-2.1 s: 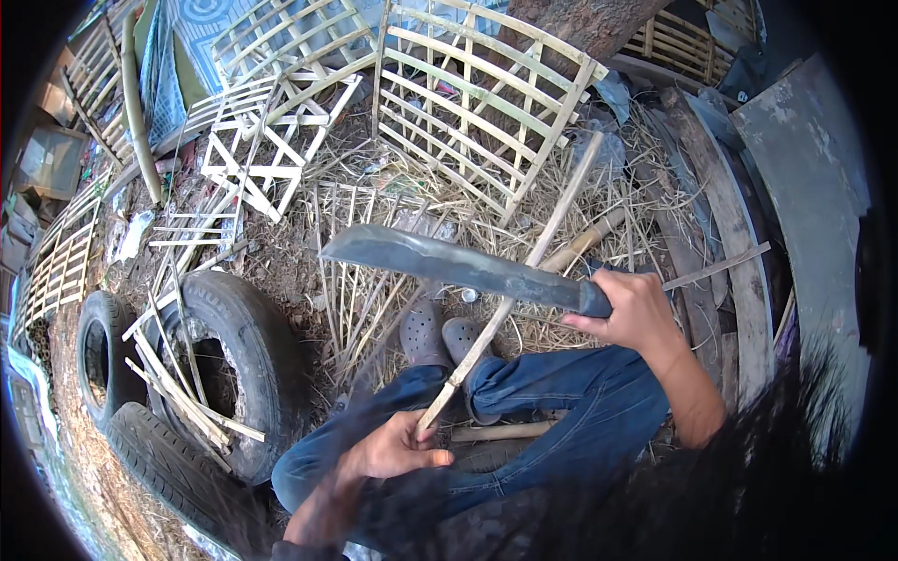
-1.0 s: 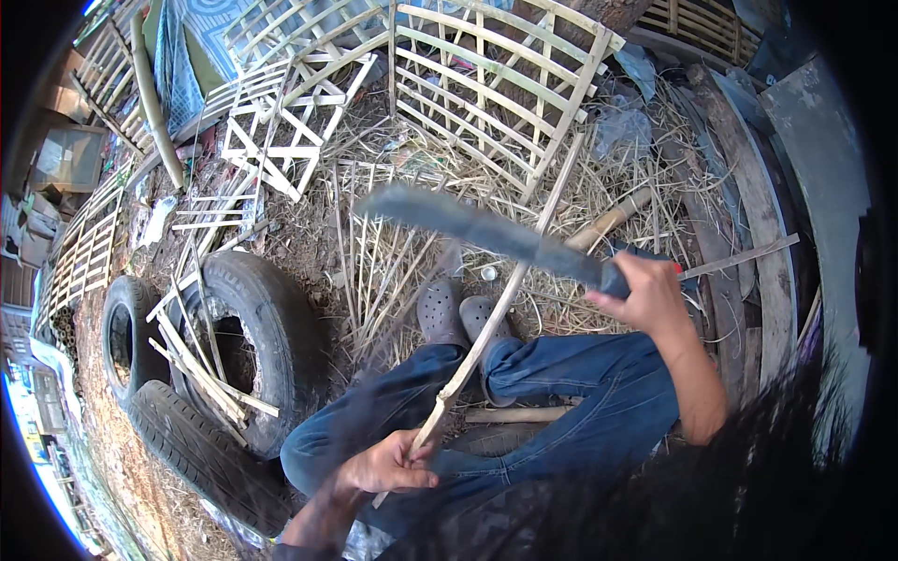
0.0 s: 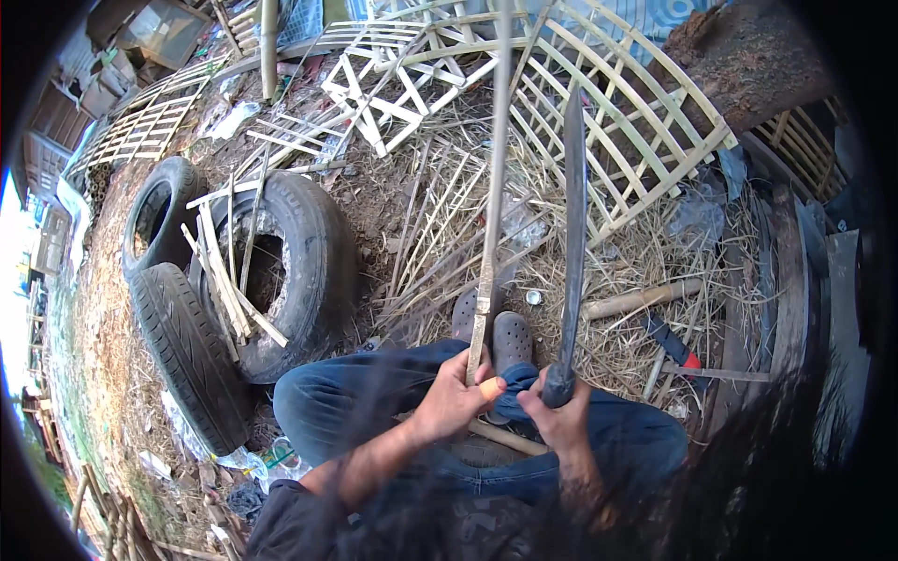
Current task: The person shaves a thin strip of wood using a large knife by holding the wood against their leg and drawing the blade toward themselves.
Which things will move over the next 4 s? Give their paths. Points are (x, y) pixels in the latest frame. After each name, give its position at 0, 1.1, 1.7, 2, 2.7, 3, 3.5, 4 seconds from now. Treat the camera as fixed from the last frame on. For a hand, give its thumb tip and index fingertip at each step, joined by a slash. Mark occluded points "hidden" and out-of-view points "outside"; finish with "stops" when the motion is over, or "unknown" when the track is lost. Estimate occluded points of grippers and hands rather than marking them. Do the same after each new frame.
large machete with dark handle: (574, 252) (627, 270) (640, 248) (491, 285) (507, 311) (519, 304) (526, 296) (551, 275)
thin bamboo strip: (495, 196) (464, 256) (525, 331) (573, 305) (574, 314) (579, 312) (573, 318) (568, 314)
left hand: (506, 383)/(478, 380) (402, 318)/(386, 289) (411, 378)/(379, 354) (466, 409)/(436, 393) (479, 431)/(473, 419) (491, 434)/(469, 430) (493, 433)/(468, 430) (500, 418)/(473, 420)
right hand: (518, 395)/(536, 388) (595, 395)/(608, 385) (687, 340)/(702, 321) (557, 385)/(595, 367) (575, 391)/(612, 369) (577, 382)/(617, 368) (581, 368)/(620, 358) (597, 353)/(633, 340)

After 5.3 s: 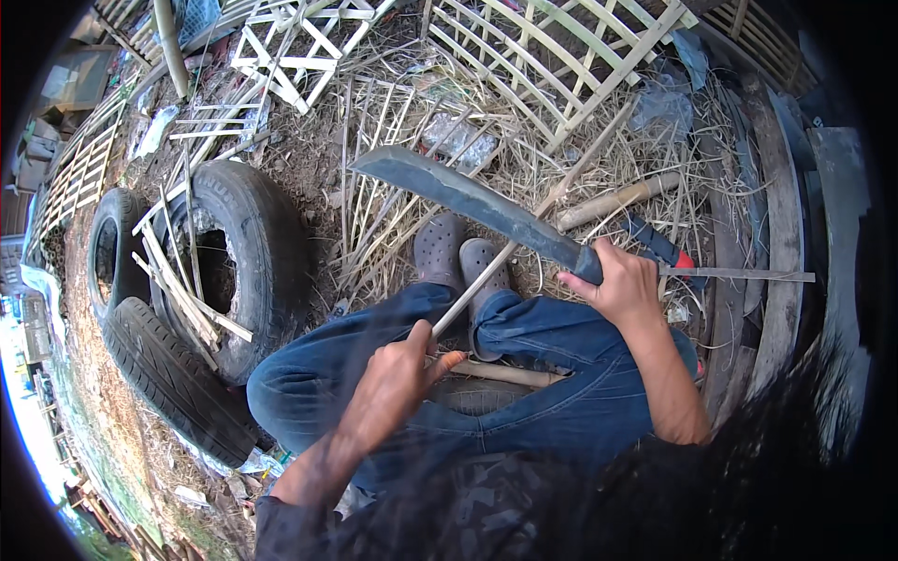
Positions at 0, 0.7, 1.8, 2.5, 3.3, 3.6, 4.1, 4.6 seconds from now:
large machete with dark handle: (484, 206) (499, 208) (457, 206) (509, 209) (493, 225) (479, 231) (494, 223) (529, 247)
thin bamboo strip: (526, 229) (513, 242) (538, 212) (539, 239) (497, 263) (476, 269) (500, 241) (515, 234)
left hand: (458, 358)/(424, 353) (450, 361)/(418, 360) (484, 375)/(449, 370) (471, 387)/(443, 387) (434, 369)/(432, 349) (431, 297)/(431, 294) (436, 159)/(512, 210) (508, 327)/(497, 254)
right hand: (562, 277)/(598, 257) (567, 280)/(602, 267) (549, 298)/(585, 270) (589, 277)/(626, 255) (543, 284)/(570, 278) (509, 291)/(526, 302) (519, 278)/(525, 303) (563, 281)/(574, 279)

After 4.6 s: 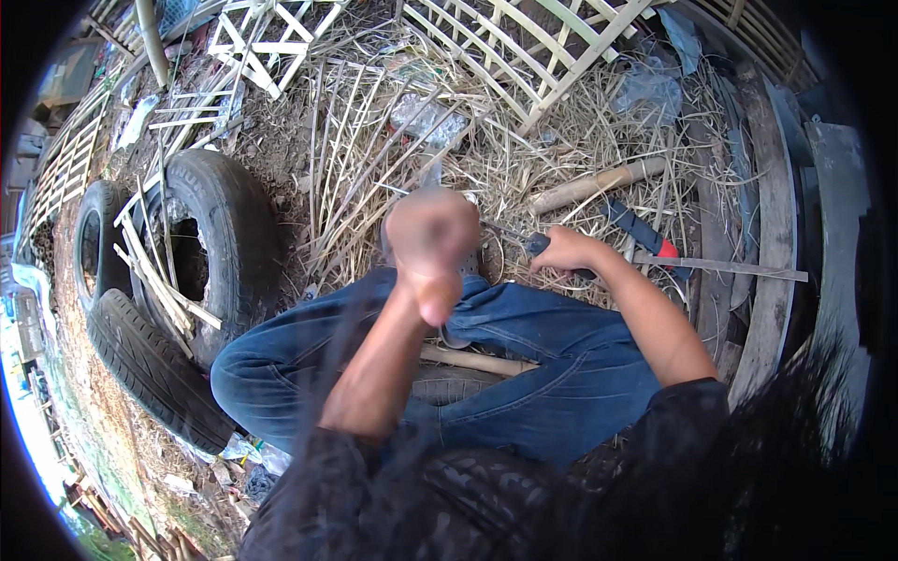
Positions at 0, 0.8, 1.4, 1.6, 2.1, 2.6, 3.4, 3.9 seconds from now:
large machete with dark handle: (498, 230) (456, 231) (453, 214) (474, 224) (467, 227) (524, 237) (466, 158) (485, 146)
thin bamboo strip: (457, 221) (484, 210) (486, 209) (488, 208) (494, 214) (539, 229) (443, 123) (555, 136)
left hand: (421, 329)/(435, 242) (437, 376)/(421, 282) (444, 365)/(436, 282) (430, 360)/(434, 276) (488, 283)/(441, 277) (475, 405)/(450, 129) (214, 405)/(151, 346) (254, 401)/(173, 362)
right hand: (533, 267)/(547, 265) (543, 282)/(550, 279) (541, 272)/(550, 272) (554, 273)/(561, 272) (548, 272)/(556, 272) (553, 271)/(562, 271) (525, 236)/(537, 243) (535, 236)/(541, 237)

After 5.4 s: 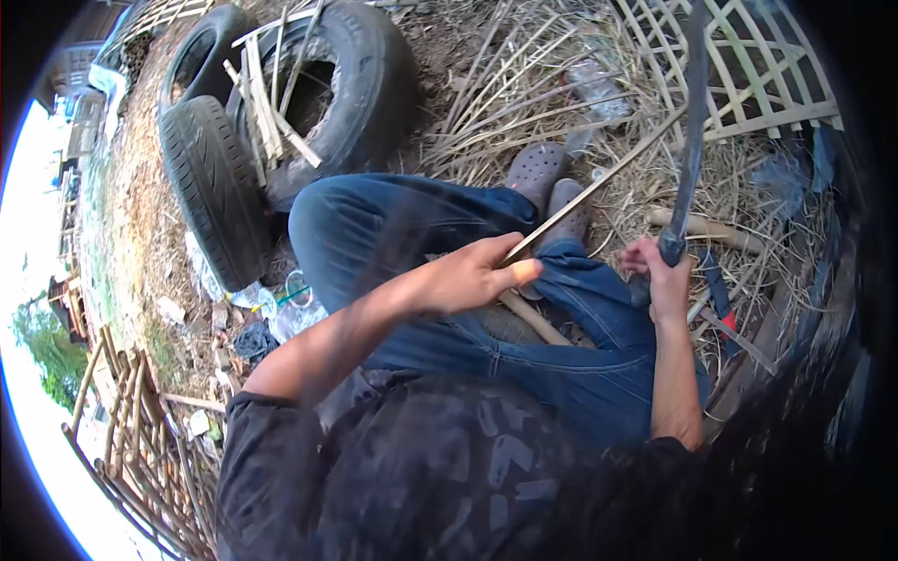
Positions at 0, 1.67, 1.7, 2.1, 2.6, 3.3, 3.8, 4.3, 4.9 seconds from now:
large machete with dark handle: (692, 154) (743, 225) (748, 224) (718, 155) (554, 137) (629, 134) (592, 143) (598, 153) (618, 141)
thin bamboo strip: (589, 189) (647, 231) (648, 231) (650, 137) (640, 168) (657, 197) (653, 206) (681, 190) (686, 188)
left hand: (545, 261)/(530, 267) (559, 292)/(542, 323) (560, 287)/(542, 314) (558, 252)/(532, 243) (524, 291)/(541, 254) (533, 317)/(529, 283) (526, 322)/(517, 290) (539, 295)/(521, 268) (558, 286)/(537, 261)
right hand: (643, 236)/(641, 249) (627, 242)/(644, 245) (632, 241)/(648, 244) (651, 249)/(663, 264) (623, 244)/(672, 241) (680, 255)/(725, 261) (678, 265)/(715, 272) (660, 271)/(700, 273) (665, 263)/(704, 272)

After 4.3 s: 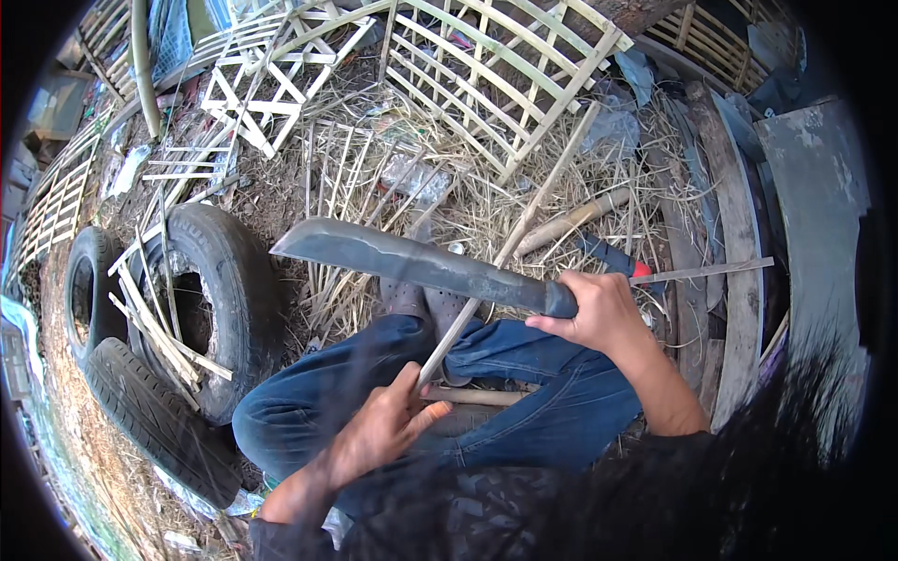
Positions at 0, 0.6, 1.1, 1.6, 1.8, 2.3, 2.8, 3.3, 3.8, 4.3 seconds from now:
large machete with dark handle: (428, 265) (439, 243) (473, 220) (497, 214) (453, 269) (501, 225) (514, 225) (536, 210) (440, 302) (568, 191)
thin bamboo strip: (511, 247) (512, 244) (508, 253) (507, 257) (500, 249) (523, 265) (511, 273) (524, 284) (527, 291) (527, 300)
left hand: (446, 406)/(421, 394) (455, 393)/(428, 384) (458, 393)/(430, 386) (464, 387)/(437, 388) (468, 374)/(447, 380) (481, 375)/(463, 381) (460, 394)/(440, 396) (466, 415)/(451, 419) (479, 423)/(465, 419) (458, 442)/(440, 441)
right hand: (531, 323)/(569, 294) (531, 313)/(572, 288) (538, 303)/(574, 284) (561, 289)/(596, 277) (548, 304)/(580, 287) (567, 287)/(596, 276) (586, 299)/(593, 288) (596, 298)/(603, 288) (568, 324)/(573, 309) (612, 277)/(617, 272)

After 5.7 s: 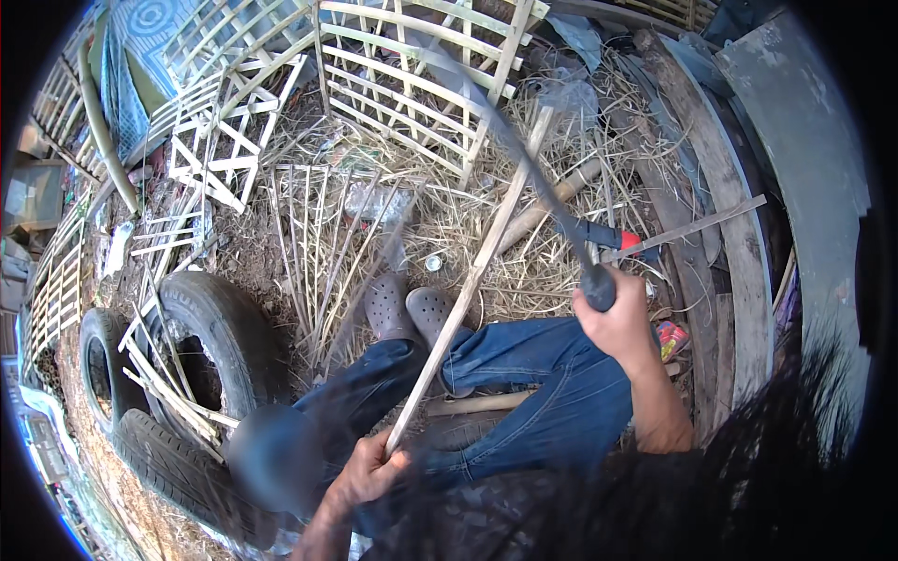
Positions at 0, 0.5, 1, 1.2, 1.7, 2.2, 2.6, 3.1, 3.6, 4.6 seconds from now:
large machete with dark handle: (530, 168) (483, 224) (620, 134) (444, 232) (473, 255) (690, 136) (417, 278) (599, 141) (555, 164) (474, 282)
thin bamboo strip: (474, 278) (488, 307) (456, 294) (464, 295) (495, 324) (446, 331) (472, 307) (448, 256) (472, 338) (498, 348)
left hand: (412, 458)/(404, 456) (413, 475)/(413, 466) (398, 471)/(381, 475) (407, 470)/(384, 472) (424, 483)/(399, 474) (385, 494)/(363, 490) (410, 488)/(388, 482) (399, 499)/(388, 495) (422, 519)/(407, 506) (435, 511)/(415, 499)
right hand: (578, 294)/(586, 294) (602, 276)/(605, 260) (660, 253)/(666, 249) (579, 307)/(585, 288) (587, 292)/(587, 274) (705, 244)/(712, 246) (561, 318)/(571, 303) (633, 264)/(637, 263) (602, 247)/(606, 244) (587, 308)/(585, 286)

